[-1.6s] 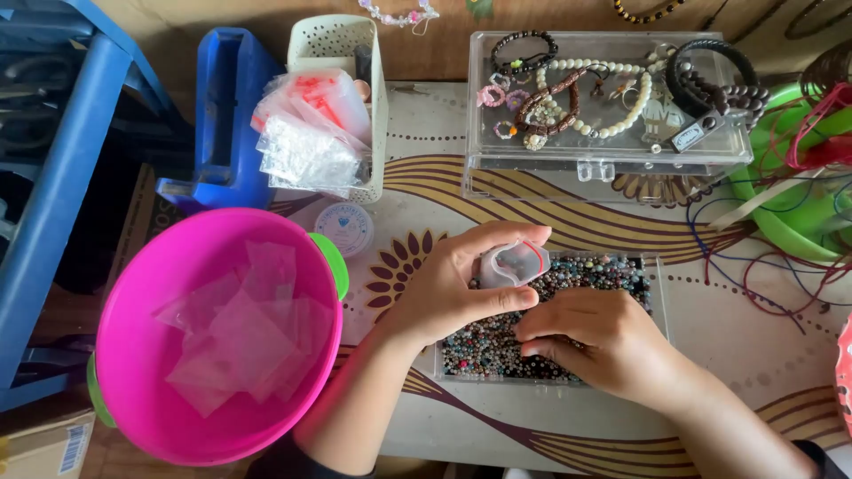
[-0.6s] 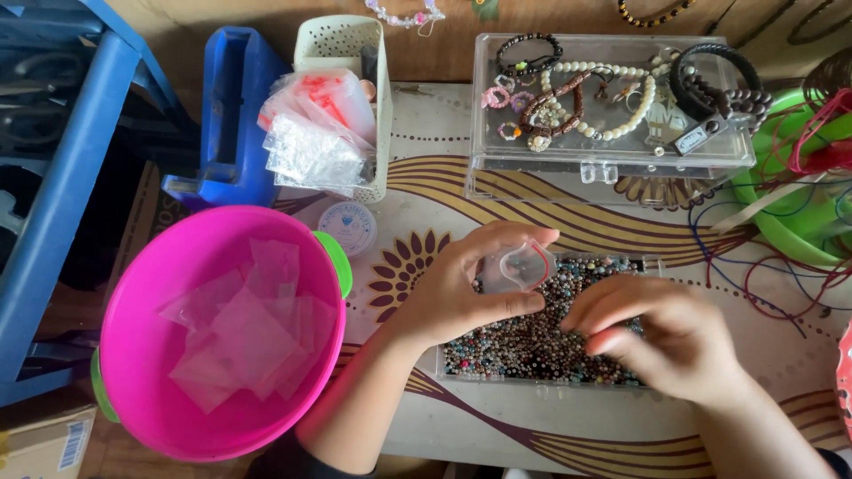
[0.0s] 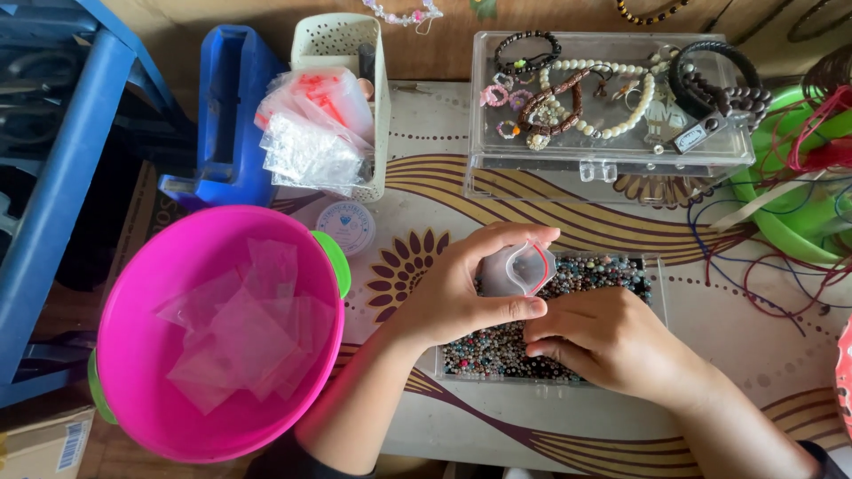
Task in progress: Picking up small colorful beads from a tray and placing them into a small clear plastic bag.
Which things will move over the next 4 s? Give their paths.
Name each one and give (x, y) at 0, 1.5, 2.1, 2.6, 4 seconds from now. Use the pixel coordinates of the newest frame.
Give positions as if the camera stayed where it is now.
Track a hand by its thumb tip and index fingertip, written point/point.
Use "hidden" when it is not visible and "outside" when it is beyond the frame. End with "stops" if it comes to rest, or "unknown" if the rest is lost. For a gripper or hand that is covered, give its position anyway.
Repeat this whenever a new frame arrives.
small clear zip bag with red seal: (516, 270) (516, 269) (519, 279) (524, 303) (515, 265)
black tweezers: hidden hidden hidden (605, 317) (576, 311)
left hand: (544, 308)/(551, 237) (543, 310)/(556, 232) (546, 324)/(560, 249) (549, 351)/(572, 287) (537, 301)/(547, 236)
right hand: (532, 349)/(532, 340) (538, 346)/(537, 344) (550, 358)/(544, 350) (625, 328)/(620, 321) (555, 335)/(552, 330)

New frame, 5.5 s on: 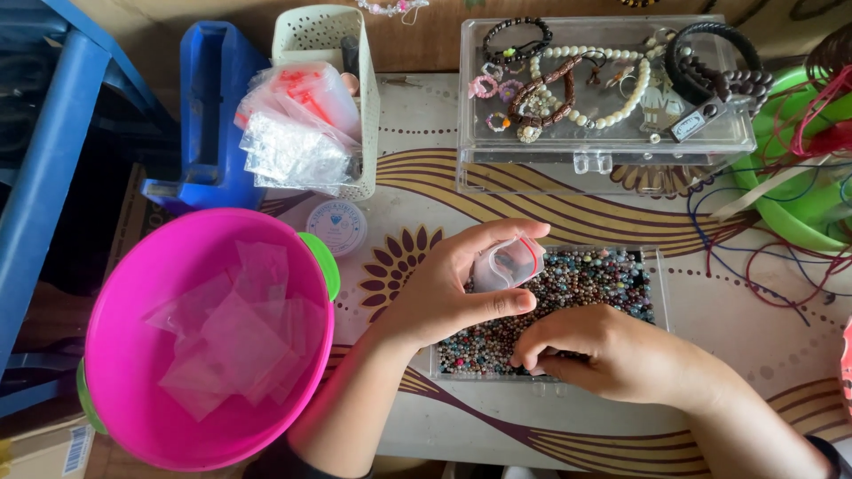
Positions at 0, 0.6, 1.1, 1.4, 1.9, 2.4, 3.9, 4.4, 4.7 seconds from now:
small clear zip bag with red seal: (507, 265) (516, 281) (516, 282) (495, 237) (501, 251) (517, 264) (524, 289) (515, 270) (513, 263)
black tweezers: hidden hidden (605, 333) hidden hidden hidden (563, 384) hidden hidden
left hand: (532, 302)/(544, 233) (544, 329)/(557, 255) (544, 322)/(563, 262) (503, 251)/(526, 199) (513, 286)/(526, 232) (539, 305)/(548, 214) (545, 336)/(552, 264) (536, 309)/(537, 249) (533, 300)/(533, 235)
right hand: (534, 364)/(525, 368) (596, 355)/(587, 363) (613, 350)/(627, 336) (536, 362)/(525, 359) (538, 354)/(532, 354) (559, 360)/(555, 365) (584, 383)/(590, 385) (599, 325)/(607, 307) (555, 345)/(549, 344)

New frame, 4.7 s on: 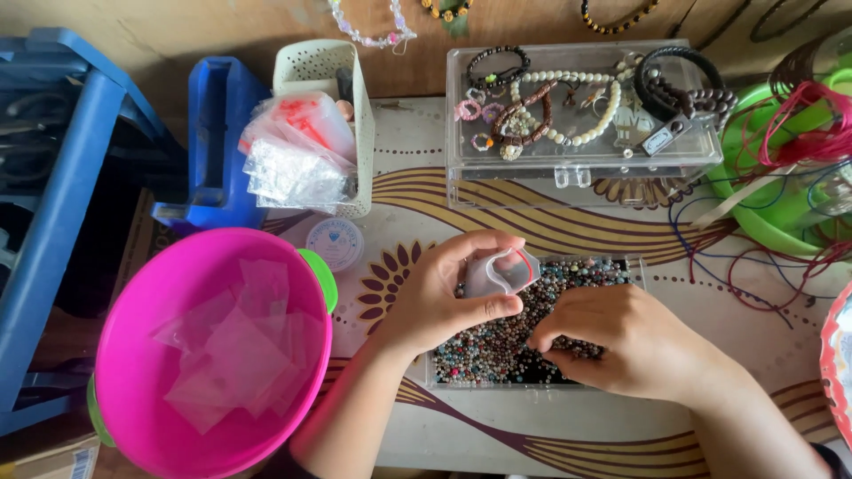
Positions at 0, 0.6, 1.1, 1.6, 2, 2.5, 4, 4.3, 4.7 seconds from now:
small clear zip bag with red seal: (501, 273) (503, 282) (505, 284) (505, 284) (521, 323) (507, 292) (503, 289) (489, 260) (487, 265)
black tweezers: hidden hidden hidden hidden (601, 329) (511, 383) (618, 307) (612, 307) (603, 308)
left hand: (519, 307)/(519, 246) (519, 318)/(523, 256) (521, 322)/(525, 259) (521, 320)/(525, 259) (534, 371)/(557, 302) (522, 328)/(537, 268) (523, 329)/(536, 265) (508, 291)/(507, 223) (508, 295)/(513, 231)
right hand: (543, 350)/(538, 350) (535, 352)/(533, 357) (536, 352)/(537, 357) (530, 356)/(534, 363) (604, 339)/(624, 340) (536, 394)/(527, 393) (614, 316)/(661, 310) (526, 327)/(541, 326) (516, 325)/(521, 321)

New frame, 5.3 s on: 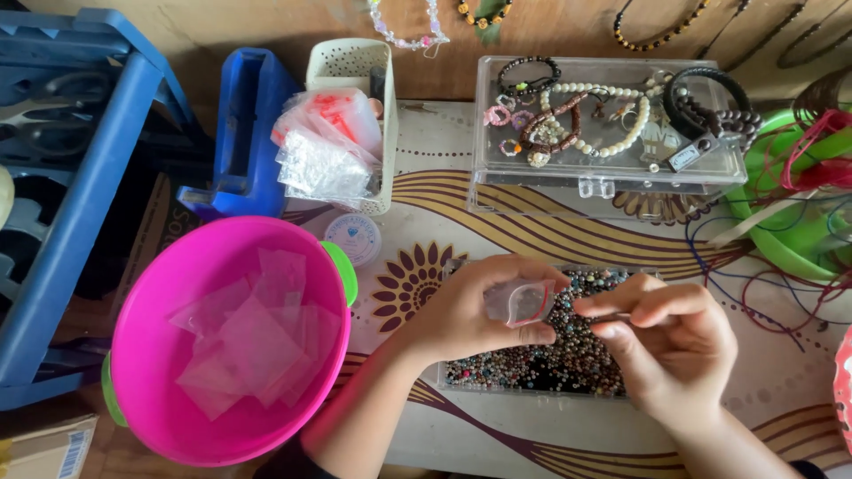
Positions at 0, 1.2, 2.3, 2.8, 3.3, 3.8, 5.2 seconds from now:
small clear zip bag with red seal: (518, 302) (498, 258) (513, 269) (515, 275) (535, 321) (526, 291) (536, 318)
black tweezers: (612, 318) hidden hidden hidden (640, 338) hidden (657, 327)
left hand: (554, 342)/(567, 292) (529, 288)/(525, 227) (536, 293)/(541, 248) (539, 300)/(546, 255) (555, 367)/(578, 304) (543, 327)/(553, 270) (555, 367)/(579, 301)
right hand: (604, 329)/(641, 328) (521, 330)/(521, 331) (547, 361)/(538, 354) (542, 362)/(537, 363) (637, 349)/(668, 348) (572, 354)/(568, 358) (633, 352)/(673, 313)

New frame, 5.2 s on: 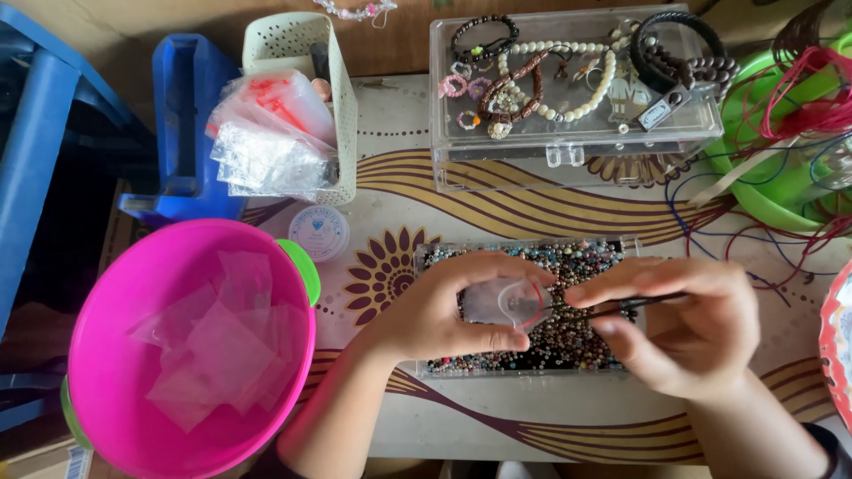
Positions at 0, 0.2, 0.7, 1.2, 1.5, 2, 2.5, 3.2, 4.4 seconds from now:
small clear zip bag with red seal: (506, 302) (492, 272) (489, 267) (490, 272) (490, 271) (491, 272) (503, 294) (491, 274) (495, 279)
black tweezers: (628, 303) (573, 294) hidden hidden hidden hidden hidden hidden hidden
left hand: (528, 352)/(550, 281) (515, 314)/(526, 253) (507, 303)/(520, 247) (509, 308)/(522, 251) (508, 308)/(522, 251) (510, 311)/(523, 251) (527, 345)/(543, 272) (514, 311)/(525, 253) (515, 315)/(528, 258)
right hand: (606, 330)/(643, 288) (577, 316)/(564, 255) (577, 292)/(564, 296) (542, 347)/(532, 336) (531, 351)/(524, 341) (526, 352)/(524, 347) (602, 355)/(648, 334) (534, 349)/(530, 349) (547, 345)/(537, 343)

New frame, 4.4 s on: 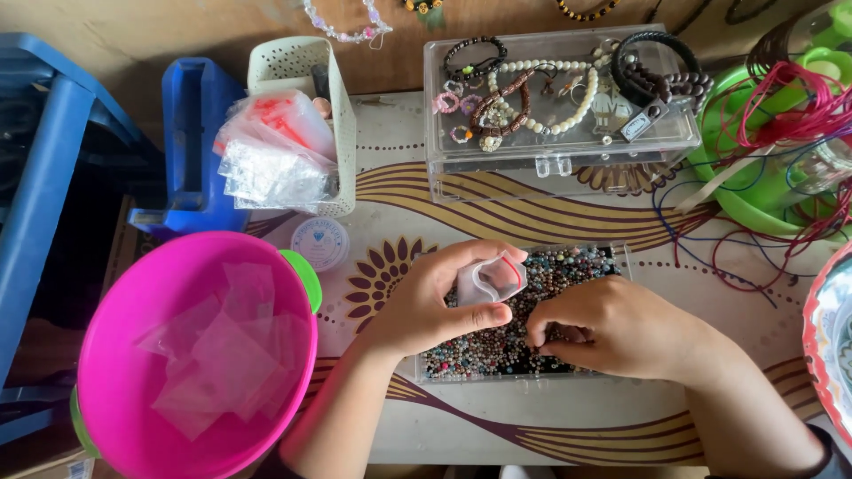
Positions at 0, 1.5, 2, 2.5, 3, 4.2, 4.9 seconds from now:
left hand: (509, 316)/(521, 262) (512, 316)/(518, 258) (514, 320)/(523, 263) (518, 332)/(533, 276) (524, 332)/(528, 263) (511, 328)/(524, 273) (512, 327)/(523, 271)
right hand: (543, 347)/(533, 345) (553, 351)/(543, 353) (546, 347)/(538, 354) (572, 339)/(585, 333) (539, 346)/(533, 343) (560, 350)/(564, 347) (548, 366)/(543, 366)

